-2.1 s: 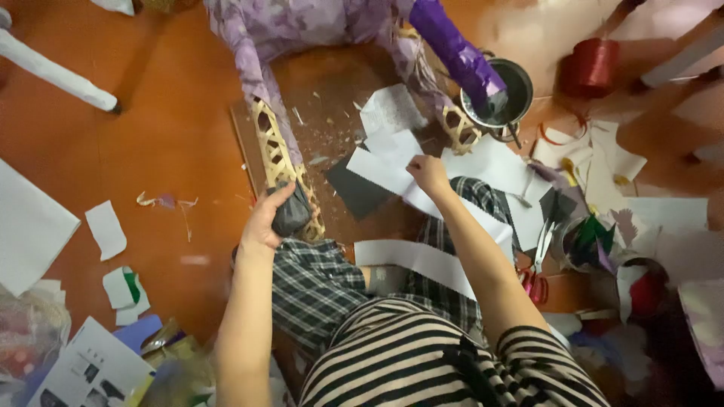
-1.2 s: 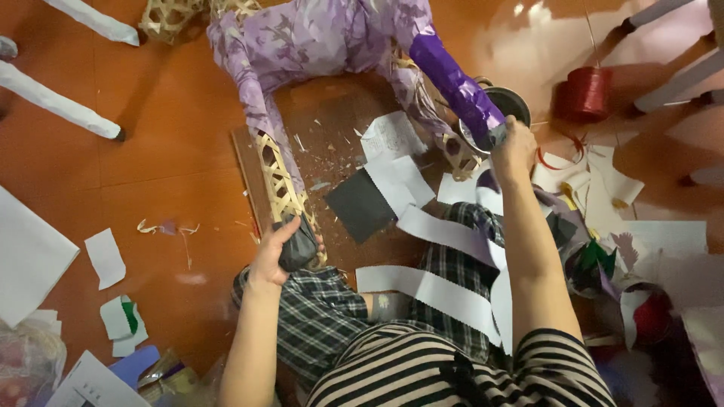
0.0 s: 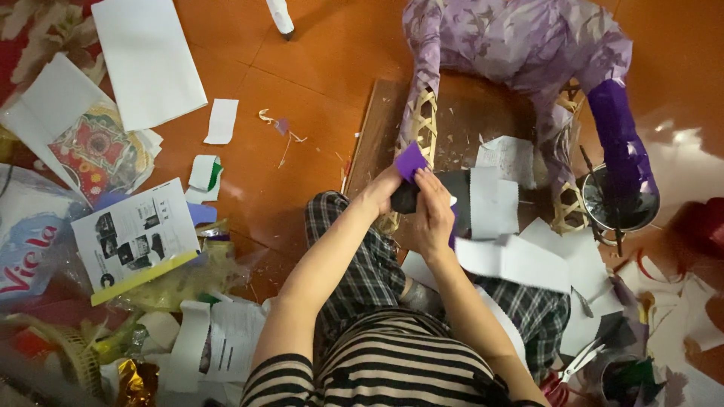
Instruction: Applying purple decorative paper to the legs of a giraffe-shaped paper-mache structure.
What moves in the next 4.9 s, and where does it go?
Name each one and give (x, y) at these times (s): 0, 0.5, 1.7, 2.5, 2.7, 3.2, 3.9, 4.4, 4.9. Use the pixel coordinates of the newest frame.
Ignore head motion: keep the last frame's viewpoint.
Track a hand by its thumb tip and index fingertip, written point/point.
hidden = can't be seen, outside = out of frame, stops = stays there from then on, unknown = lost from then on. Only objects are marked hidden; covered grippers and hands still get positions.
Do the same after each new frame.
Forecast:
purple paper-mache giraffe on bamboo frame: (515, 40) (513, 52) (520, 56) (517, 55) (514, 55) (518, 61) (518, 68) (520, 71) (520, 73)
purple paper strip with white back: (436, 192) (426, 184) (422, 178) (428, 184) (422, 184) (424, 182) (417, 187) (416, 177) (458, 215)
left hand: (411, 156)/(427, 166) (365, 153)/(376, 167) (373, 178)/(373, 191) (369, 191)/(376, 190) (377, 189)/(385, 195) (404, 189)/(387, 163) (416, 190)/(412, 184) (408, 180)/(407, 171) (412, 200)/(412, 190)
right hand: (421, 192)/(418, 176) (415, 202)/(406, 189) (448, 191)/(442, 200) (439, 189)/(433, 197) (433, 189)/(427, 190) (435, 189)/(426, 191) (430, 203)/(426, 223) (423, 177)/(441, 163) (420, 191)/(411, 192)

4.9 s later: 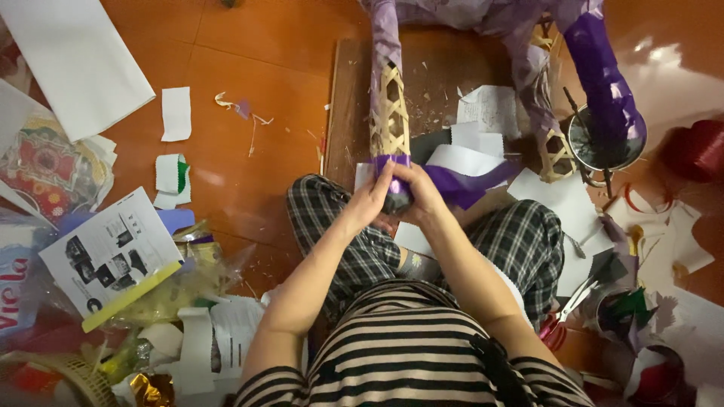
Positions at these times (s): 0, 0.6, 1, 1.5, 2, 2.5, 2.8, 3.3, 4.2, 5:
purple paper-mache giraffe on bamboo frame: (481, 14) (471, 11) (475, 14) (470, 19) (475, 10) (480, 10) (469, 6) (472, 4) outside outside
purple paper strip with white back: (436, 179) (330, 80) (425, 147) (391, 156) (382, 164) (353, 107) (425, 120) (404, 131) (373, 139) (393, 118)
left hand: (384, 172)/(385, 160) (352, 86)/(327, 57) (412, 149)/(384, 107) (394, 170)/(385, 155) (396, 170)/(380, 146) (343, 90)/(299, 46) (443, 130)/(477, 98) (394, 144)/(356, 113) (357, 81)/(315, 35) (396, 121)/(361, 98)
right hand: (392, 161)/(384, 162) (378, 177)/(391, 153) (409, 156)/(401, 166) (417, 166)/(409, 168) (381, 131)/(370, 145) (384, 138)/(389, 128) (405, 152)/(412, 138) (392, 150)/(394, 167) (377, 104)/(367, 121) (403, 114)/(396, 122)

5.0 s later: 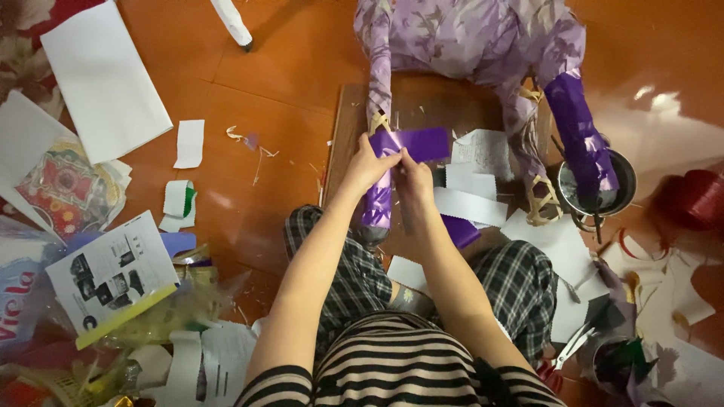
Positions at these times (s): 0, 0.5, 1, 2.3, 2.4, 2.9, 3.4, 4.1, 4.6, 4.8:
purple paper-mache giraffe on bamboo frame: (466, 37) (470, 36) (481, 63) (468, 42) (471, 38) stops
purple paper strip with white back: (396, 153) (381, 195) (387, 197) (385, 182) stops
purple paper strip with white back: (407, 274) (407, 274) (407, 274) (555, 303) (553, 297) (543, 268) (371, 121) (395, 116) (410, 113) (405, 117)
left hand: (399, 155)/(367, 132) (397, 157)/(374, 136) (381, 136)/(368, 126) (375, 130)/(369, 138) (377, 129)/(370, 130) (372, 133)/(371, 124) (379, 144)/(368, 125) (376, 128)/(372, 111) (378, 128)/(380, 121) (405, 124)/(378, 114)
right hand: (407, 148)/(400, 155) (385, 122)/(371, 139) (393, 124)/(382, 121) (570, 188)/(569, 191) (581, 179)/(601, 176) (549, 174)/(558, 161) (391, 135)/(375, 123) (422, 122)/(411, 139) (417, 124)/(416, 130) (412, 130)/(413, 137)

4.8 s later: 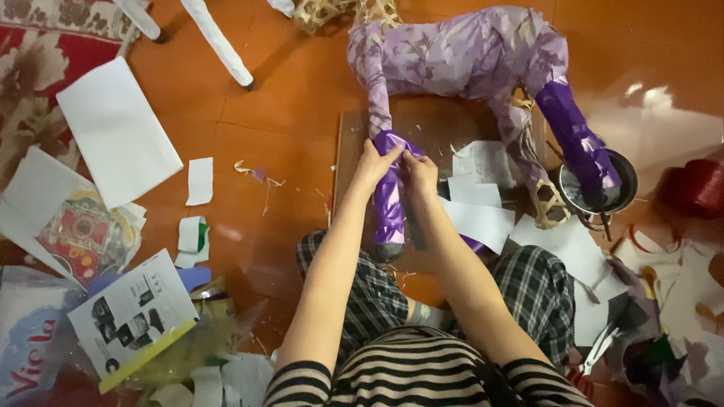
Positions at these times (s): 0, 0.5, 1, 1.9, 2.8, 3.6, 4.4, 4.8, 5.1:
purple paper-mache giraffe on bamboo frame: (458, 59) (458, 64) (465, 76) (485, 85) (481, 72) (488, 71) (489, 71) (483, 69) (485, 65)
purple paper strip with white back: (389, 209) (388, 215) (393, 239) (414, 286) (402, 280) (403, 271) (416, 280) stops
purple paper strip with white back: (398, 145) (440, 219) (461, 227) (401, 203) (329, 82) (442, 159) (397, 183) (393, 176) (352, 139)
left hand: (400, 147)/(373, 139) (400, 150)/(378, 135) (387, 151)/(383, 153) (418, 202)/(386, 183) (412, 111)/(394, 76) (409, 177)/(375, 163) (421, 188)/(395, 163) (417, 188)/(368, 159) (348, 145)/(299, 128)
right hand: (408, 151)/(409, 158) (621, 169)/(598, 154) (659, 137)/(649, 117) (400, 170)/(388, 186) (392, 184)/(407, 160) (469, 150)/(459, 146) (394, 160)/(386, 171) (398, 155)/(384, 158) (398, 153)/(386, 165)

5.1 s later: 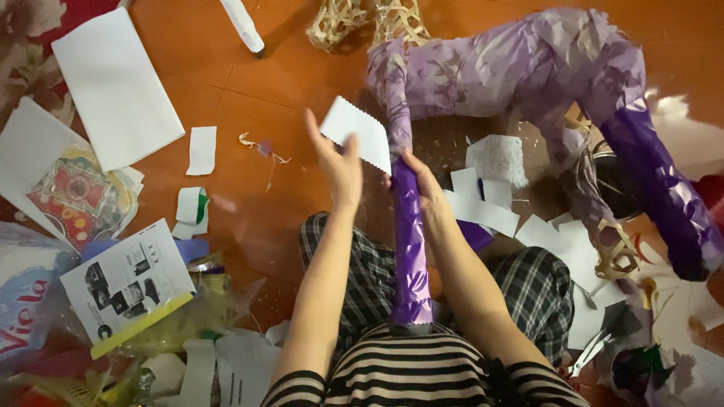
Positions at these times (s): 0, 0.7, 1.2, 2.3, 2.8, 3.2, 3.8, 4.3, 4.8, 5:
purple paper-mache giraffe on bamboo frame: (507, 66) (496, 78) (492, 79) (509, 65) (505, 78) (496, 85) (500, 86) (504, 87) (514, 80) (500, 80)
purple paper strip with white back: (362, 133) (362, 120) (361, 126) (411, 102) (419, 129) (456, 155) (404, 164) (381, 125) (435, 114) (428, 129)
left hand: (355, 136)/(304, 112) (353, 105)/(305, 69) (345, 107)/(302, 72) (453, 122)/(464, 78) (417, 153)/(415, 149) (424, 162)/(404, 152) (425, 173)/(396, 145) (374, 114)/(331, 85) (412, 116)/(385, 95) (424, 139)/(399, 127)
right hand: (405, 149)/(390, 159) (403, 146)/(383, 164) (397, 149)/(383, 158) (409, 136)/(414, 136) (429, 134)/(426, 135) (502, 163)/(491, 159) (395, 140)/(392, 152) (407, 133)/(397, 137) (433, 124)/(426, 129) (424, 137)/(418, 142)

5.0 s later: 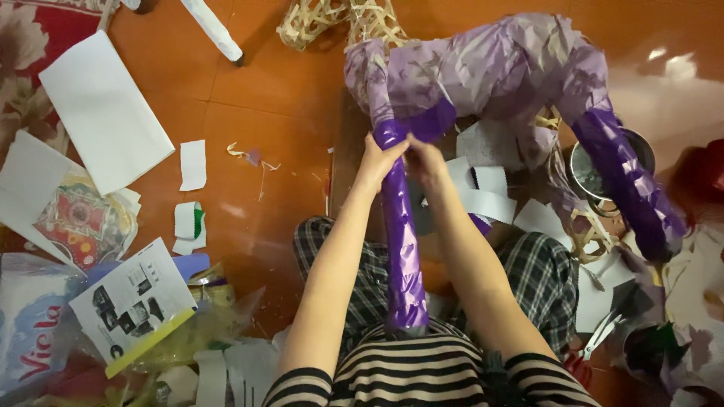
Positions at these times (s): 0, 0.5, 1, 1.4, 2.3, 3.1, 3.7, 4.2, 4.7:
purple paper-mache giraffe on bamboo frame: (481, 70) (480, 67) (472, 63) (450, 68) (493, 80) (467, 70) (476, 72) (473, 66) (471, 59)
purple paper strip with white back: (406, 285) (402, 286) (389, 284) (366, 282) (399, 291) (393, 285) (395, 283) (399, 278) (401, 283)
purple paper strip with white back: (413, 127) (383, 137) (386, 147) (360, 151) (384, 138) (378, 134) (382, 140) (384, 115) (384, 157)
thin dark glue brush: hidden hidden hidden hidden (418, 151) (541, 153) hidden hidden hidden
left hand: (408, 138)/(383, 127) (403, 151)/(371, 125) (381, 108)/(353, 66) (365, 114)/(352, 86) (375, 125)/(376, 91) (375, 117)/(380, 81) (376, 83)/(389, 82) (365, 98)/(365, 89) (384, 113)/(364, 110)
right hand: (410, 135)/(405, 140) (377, 108)/(371, 121) (425, 130)/(433, 119) (581, 174)/(574, 162) (427, 173)/(427, 152) (546, 191)/(544, 183) (501, 167)/(499, 169) (395, 111)/(395, 120) (377, 98)/(381, 94)

